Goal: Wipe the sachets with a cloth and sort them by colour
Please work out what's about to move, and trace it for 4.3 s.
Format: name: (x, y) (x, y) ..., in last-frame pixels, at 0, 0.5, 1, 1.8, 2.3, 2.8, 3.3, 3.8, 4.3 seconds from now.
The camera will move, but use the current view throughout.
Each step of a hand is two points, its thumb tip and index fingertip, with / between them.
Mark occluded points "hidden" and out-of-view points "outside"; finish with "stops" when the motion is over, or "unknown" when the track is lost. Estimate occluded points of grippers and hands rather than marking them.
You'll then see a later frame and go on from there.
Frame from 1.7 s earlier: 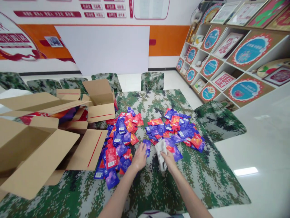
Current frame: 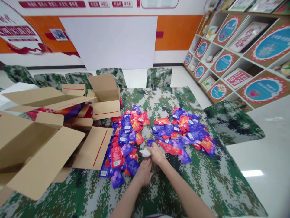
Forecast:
white cloth: (145, 152) (147, 137) (157, 155) (151, 157) (147, 158) (145, 140) (146, 156) (146, 139) (157, 156)
purple sachet: (151, 144) (150, 149) (151, 146) (152, 150) (150, 146) (151, 151) (150, 145) (150, 150) (150, 150)
left hand: (153, 175)/(154, 159) (153, 174)/(153, 158) (154, 163)/(151, 149) (150, 154)/(148, 147) (155, 175)/(157, 161) (156, 174)/(156, 158) (155, 174)/(156, 161) (156, 173)/(156, 158) (148, 157)/(145, 149)
right hand: (148, 152)/(147, 149) (153, 140)/(149, 134) (157, 155)/(155, 150) unknown

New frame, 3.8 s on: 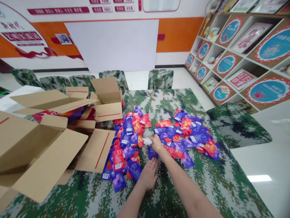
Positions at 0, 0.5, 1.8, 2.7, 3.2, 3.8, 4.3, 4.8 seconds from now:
white cloth: (148, 141) (160, 158) (155, 148) (172, 154) (177, 153) (169, 153) (149, 163) (148, 144)
purple sachet: (153, 153) (152, 152) hidden (129, 125) stops
purple sachet: (159, 130) (159, 130) (159, 130) (161, 132) (160, 137) (153, 152) (154, 148) (152, 154)
left hand: (158, 176)/(159, 160) (150, 159)/(147, 151) unknown
right hand: (153, 141)/(149, 138) (159, 157)/(158, 152) (154, 147)/(153, 145) (171, 153)/(169, 149) (176, 151)/(176, 148) (169, 152)/(168, 148) (152, 161)/(149, 157) (153, 143)/(150, 141)

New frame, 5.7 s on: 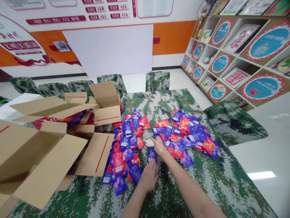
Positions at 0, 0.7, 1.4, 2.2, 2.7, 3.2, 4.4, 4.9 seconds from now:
white cloth: (150, 142) (158, 160) (152, 156) (148, 152) (147, 150) (158, 151) (162, 150) (168, 161)
purple sachet: (152, 155) (150, 155) (154, 148) (152, 158) (150, 158) (152, 155) (144, 121) (148, 118)
left hand: (157, 178)/(156, 161) (151, 160)/(151, 151) (153, 179)/(157, 164) (155, 180)/(155, 164) (155, 179)/(155, 163) (152, 176)/(155, 163) (144, 124)/(143, 119) (164, 141)/(165, 132)
right hand: (156, 144)/(151, 138) (157, 158)/(156, 155) (157, 159)/(153, 151) unknown

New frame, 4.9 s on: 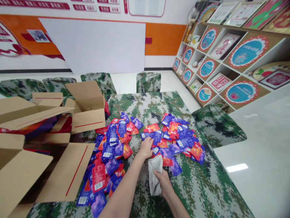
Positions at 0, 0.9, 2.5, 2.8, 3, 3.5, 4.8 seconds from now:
white cloth: (155, 174) (158, 167) (130, 178) (131, 161) (134, 151) (147, 172) (133, 176)
red sachet: (152, 146) (141, 155) (138, 159) (135, 167) (138, 166) (138, 163) (140, 162)
left hand: (152, 150)/(153, 140) (140, 160)/(141, 159) (141, 194)/(141, 177) (141, 194)/(140, 175) (140, 195)/(140, 175) (137, 182)/(136, 164) (141, 203)/(143, 183)
right hand: (153, 171)/(153, 166) (158, 165)/(156, 160) (135, 171)/(134, 168) (135, 159)/(134, 156) (138, 152)/(135, 150) (147, 170)/(145, 166) (138, 173)/(135, 170)

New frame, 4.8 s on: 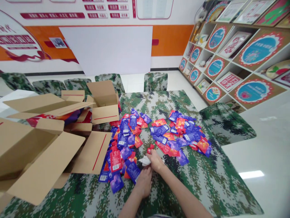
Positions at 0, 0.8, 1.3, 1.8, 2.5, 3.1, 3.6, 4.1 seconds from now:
white cloth: (145, 160) (146, 160) (154, 147) (156, 160) (157, 142) (167, 148) (174, 152) (176, 149)
red sachet: (150, 151) (150, 151) (150, 157) (147, 155) (143, 121) stops
left hand: (152, 182)/(154, 167) (153, 182)/(153, 167) (150, 181)/(153, 165) (150, 163)/(148, 154) (144, 123)/(142, 117) (153, 133)/(152, 126) (165, 134)/(164, 127) (158, 128)/(159, 128)
right hand: (149, 158)/(147, 156) (149, 159)/(147, 156) (157, 152)/(153, 145) (154, 159)/(153, 157) (156, 140)/(155, 138) (166, 145)/(165, 143) (173, 148)/(173, 146) (175, 146)/(175, 144)

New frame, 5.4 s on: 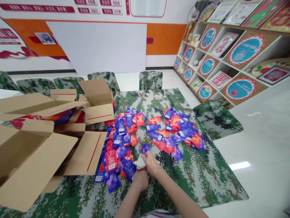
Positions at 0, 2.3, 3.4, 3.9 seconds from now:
white cloth: (141, 162) (150, 155) (141, 162) (143, 143)
purple sachet: (146, 150) (144, 156) (148, 149) (147, 154)
left hand: (149, 176)/(150, 165) (148, 159)/(145, 150) (149, 176)/(151, 165) (149, 176)/(150, 159)
right hand: (144, 158)/(143, 156) (149, 154)/(147, 150) (145, 159)/(142, 153) (148, 142)/(144, 140)

